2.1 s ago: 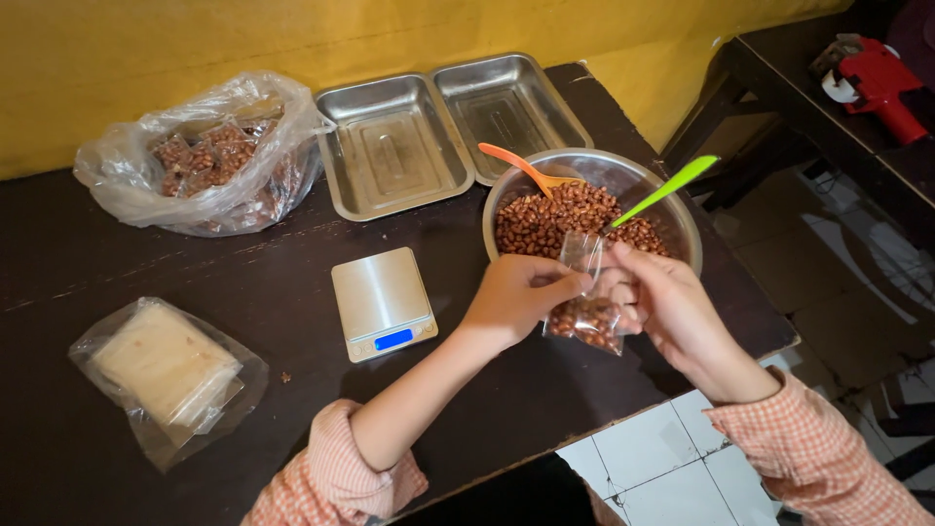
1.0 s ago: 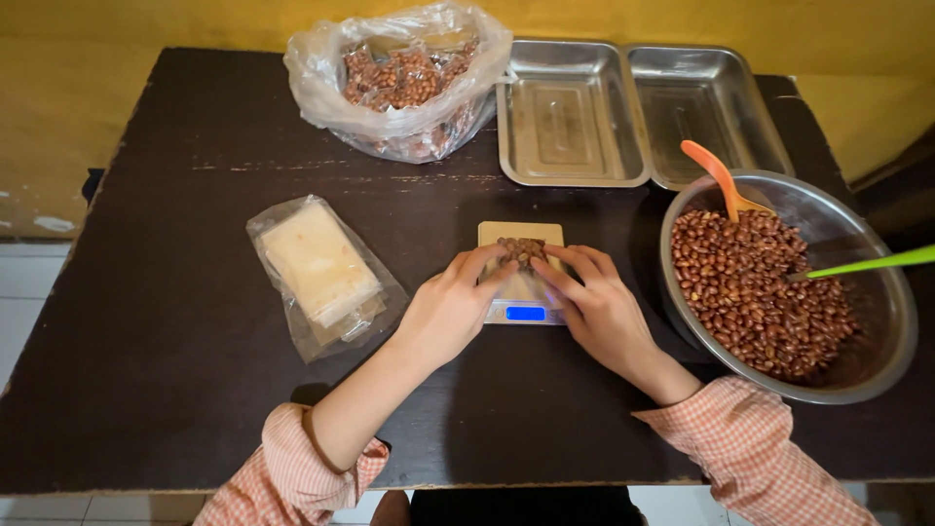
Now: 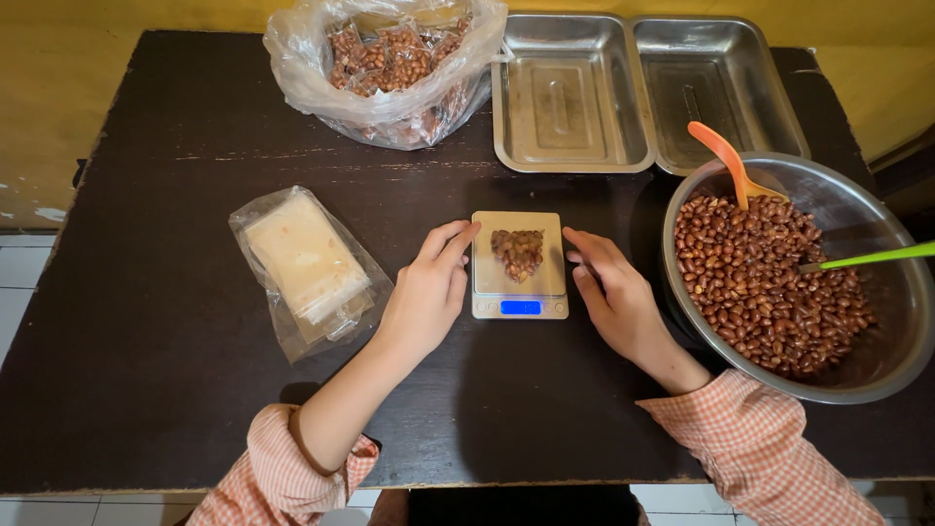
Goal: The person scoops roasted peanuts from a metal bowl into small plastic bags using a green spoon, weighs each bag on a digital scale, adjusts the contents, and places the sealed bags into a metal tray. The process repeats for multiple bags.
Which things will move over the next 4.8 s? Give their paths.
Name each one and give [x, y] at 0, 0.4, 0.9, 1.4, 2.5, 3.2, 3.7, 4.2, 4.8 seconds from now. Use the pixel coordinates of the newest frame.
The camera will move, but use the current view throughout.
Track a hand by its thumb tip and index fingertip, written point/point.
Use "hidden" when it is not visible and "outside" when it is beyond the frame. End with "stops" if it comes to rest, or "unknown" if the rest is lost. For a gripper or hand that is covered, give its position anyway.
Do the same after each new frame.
small clear bag of peanuts: [517, 254] [517, 254] [517, 254] [525, 253] [591, 226] [518, 91] [521, 105] [533, 100] [533, 100]
rectangular metal tray: [570, 94] [570, 94] [570, 94] [570, 94] [549, 126] [543, 144] stops
left hand: [451, 265]/[477, 229] [459, 263]/[477, 230] [487, 280]/[501, 240] [513, 278]/[519, 270] [481, 176]/[470, 150] [458, 190]/[461, 180] [435, 191]/[444, 180] [450, 175]/[456, 173] [325, 334]/[324, 333]
right hand: [584, 268]/[565, 231] [582, 268]/[565, 233] [561, 289]/[564, 244] [549, 301]/[543, 260] [619, 222]/[614, 216] [531, 64]/[535, 64] [533, 79]/[542, 31] [458, 197]/[455, 172] [372, 328]/[347, 310]

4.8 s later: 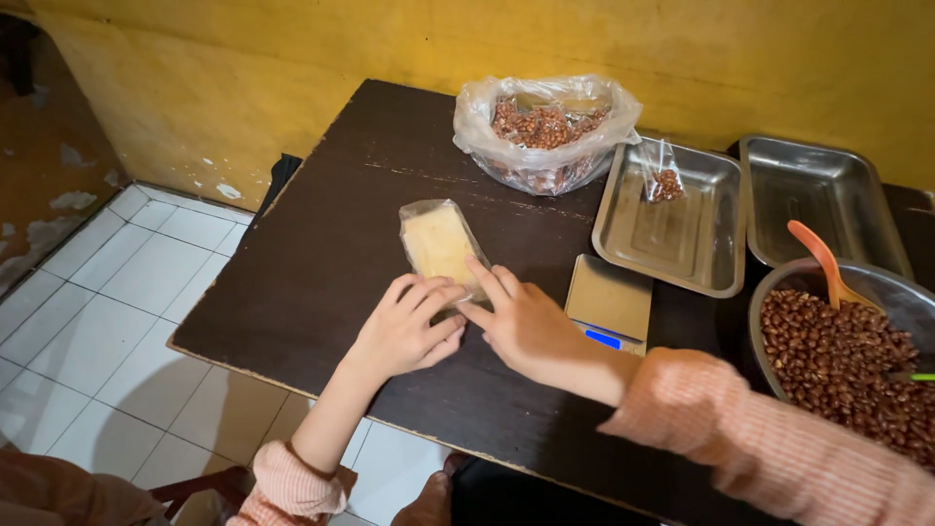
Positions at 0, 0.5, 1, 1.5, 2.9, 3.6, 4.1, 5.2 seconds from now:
small clear plastic bag: hidden hidden [542, 302] [670, 311] [768, 297] [830, 316] [841, 327] [864, 357]
green-handled spoon: [917, 377] [917, 377] [917, 377] [917, 377] outside outside outside outside
left hand: [462, 322]/[458, 322] [449, 301]/[457, 282] [545, 273]/[548, 267] [659, 294]/[673, 283] [747, 304]/[753, 296] [796, 315]/[809, 302] [801, 319]/[816, 313] [823, 364]/[865, 334]
right hand: [490, 333]/[473, 312] [461, 283]/[467, 283] [578, 341]/[578, 329] [677, 321]/[678, 318] outside outside outside outside

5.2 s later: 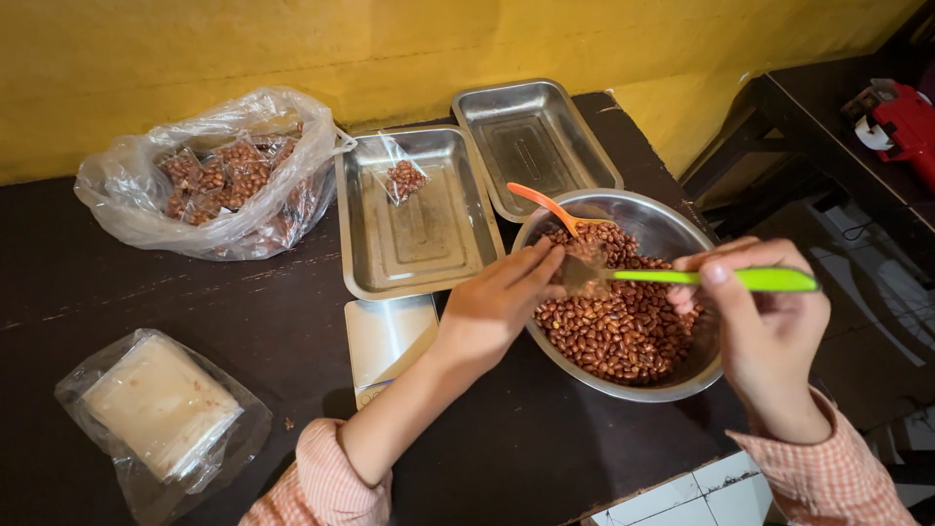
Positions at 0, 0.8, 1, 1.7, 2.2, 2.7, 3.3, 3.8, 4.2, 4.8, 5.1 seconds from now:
small clear plastic bag: [567, 273] [532, 233] [548, 247] [555, 261] [575, 270] [588, 289] [550, 263] [555, 267] [580, 285] [573, 293] [562, 281]
green-handled spoon: [679, 278] [707, 284] [704, 296] [745, 268] [713, 274] [717, 304] [743, 287] [739, 277] [787, 245] [720, 282] [768, 227]
left hand: [548, 291]/[557, 255] [510, 253]/[514, 222] [517, 260]/[527, 229] [530, 267]/[537, 242] [538, 282]/[555, 254] [572, 284]/[587, 259] [533, 249]/[547, 241] [540, 256]/[555, 251] [561, 273]/[577, 278] [587, 342]/[582, 268] [577, 320]/[576, 273]
right hand: [705, 267]/[709, 271] [715, 298]/[724, 297] [721, 300]/[731, 302] [820, 250]/[818, 263] [781, 245]/[787, 258] [765, 315]/[765, 295] [784, 277]/[789, 282] [804, 256]/[812, 276] [896, 221]/[894, 232] [776, 284]/[767, 261] [883, 230]/[870, 223]

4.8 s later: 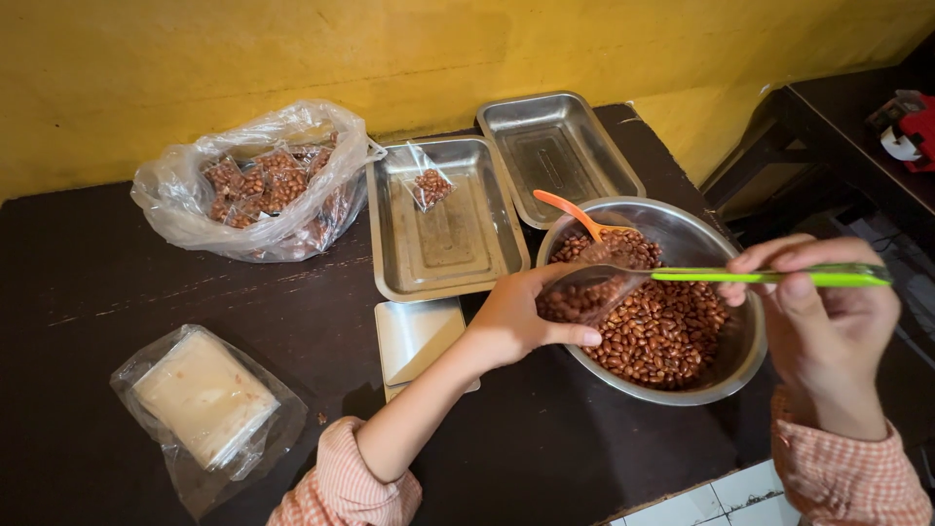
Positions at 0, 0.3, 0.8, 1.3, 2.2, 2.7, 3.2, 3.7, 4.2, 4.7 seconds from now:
small clear plastic bag: [584, 295] [574, 284] [573, 281] [545, 294] [404, 342] [402, 337] [402, 326] [413, 320] stops
green-handled spoon: [723, 276] [776, 228] [707, 272] [622, 270] stops
left hand: [597, 342]/[593, 272] [588, 322]/[587, 276] [588, 316]/[586, 274] [562, 329]/[556, 292] [384, 352]/[387, 343] [388, 352]/[393, 342] [384, 332]/[390, 321] [395, 331]/[396, 321] [377, 330]/[370, 300] [370, 340]/[354, 296]
right hand: [784, 286]/[775, 264] [894, 234]/[881, 228] [719, 256]/[721, 258] [630, 304]/[658, 252] [423, 342]/[417, 339] [424, 336]/[415, 333] [429, 337]/[418, 329] [439, 321]/[435, 320] [478, 301]/[445, 296] [482, 304]/[462, 279]

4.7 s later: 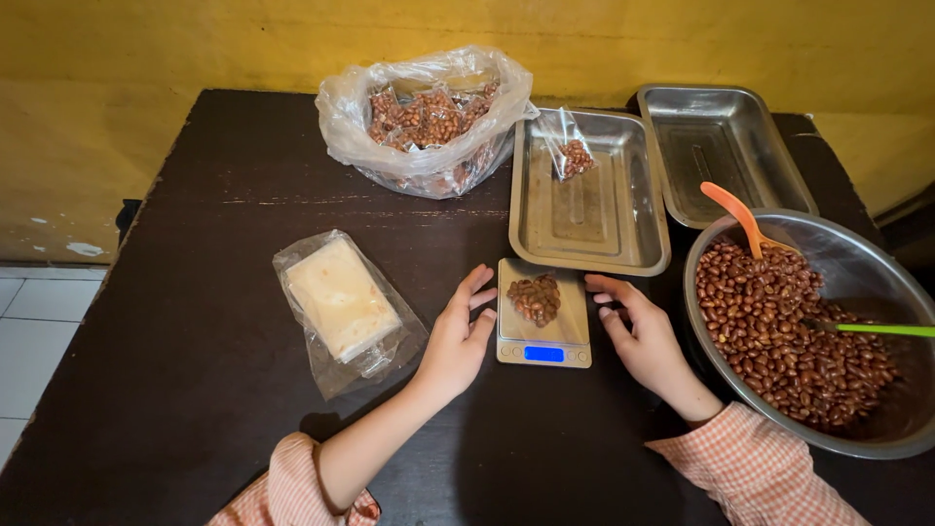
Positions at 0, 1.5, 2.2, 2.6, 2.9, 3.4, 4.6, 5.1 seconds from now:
small clear plastic bag: [535, 301] [535, 301] [539, 303] [544, 338] [550, 343] [553, 344] [560, 354] [640, 340]
left hand: [489, 315]/[481, 267] [482, 305]/[493, 272] [524, 329]/[535, 310] [540, 329]/[540, 317] [558, 358]/[551, 326] [557, 352]/[554, 331] [557, 347]/[563, 349] [645, 325]/[642, 322]
right hand: [606, 310]/[590, 278] [606, 322]/[586, 285] [583, 334]/[564, 293] [562, 343]/[556, 335] [571, 339]/[562, 336] [559, 352]/[562, 351] [564, 355]/[569, 352] [648, 326]/[649, 311]

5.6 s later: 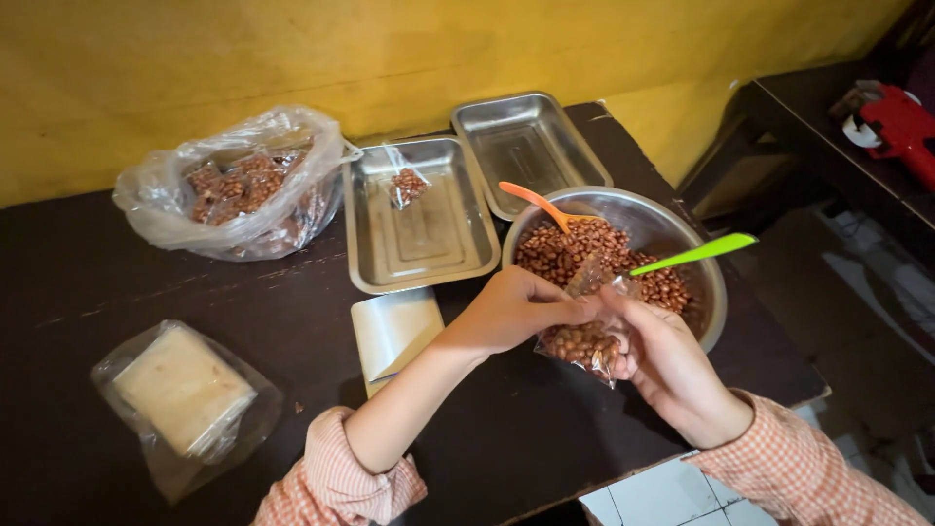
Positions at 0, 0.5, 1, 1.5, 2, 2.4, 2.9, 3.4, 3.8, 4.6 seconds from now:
small clear plastic bag: [584, 333] [550, 321] [430, 358] [414, 345] [423, 350] [424, 350] [423, 354] [417, 353] [415, 350] [405, 351]
left hand: [596, 310]/[592, 322] [548, 294]/[551, 299] [422, 347]/[420, 347] [425, 344]/[422, 335] [427, 338]/[427, 333] [425, 338]/[422, 336] [425, 340]/[422, 336] [416, 339]/[414, 336] [411, 340]/[411, 334] [391, 329]/[401, 330]
right hand: [603, 292]/[594, 317] [559, 308]/[532, 304] [434, 357]/[430, 342] [436, 339]/[436, 340] [431, 342]/[428, 331] [432, 334]/[431, 329] [431, 338]/[433, 328] [422, 334]/[423, 324] [425, 332]/[420, 322] [404, 329]/[396, 313]

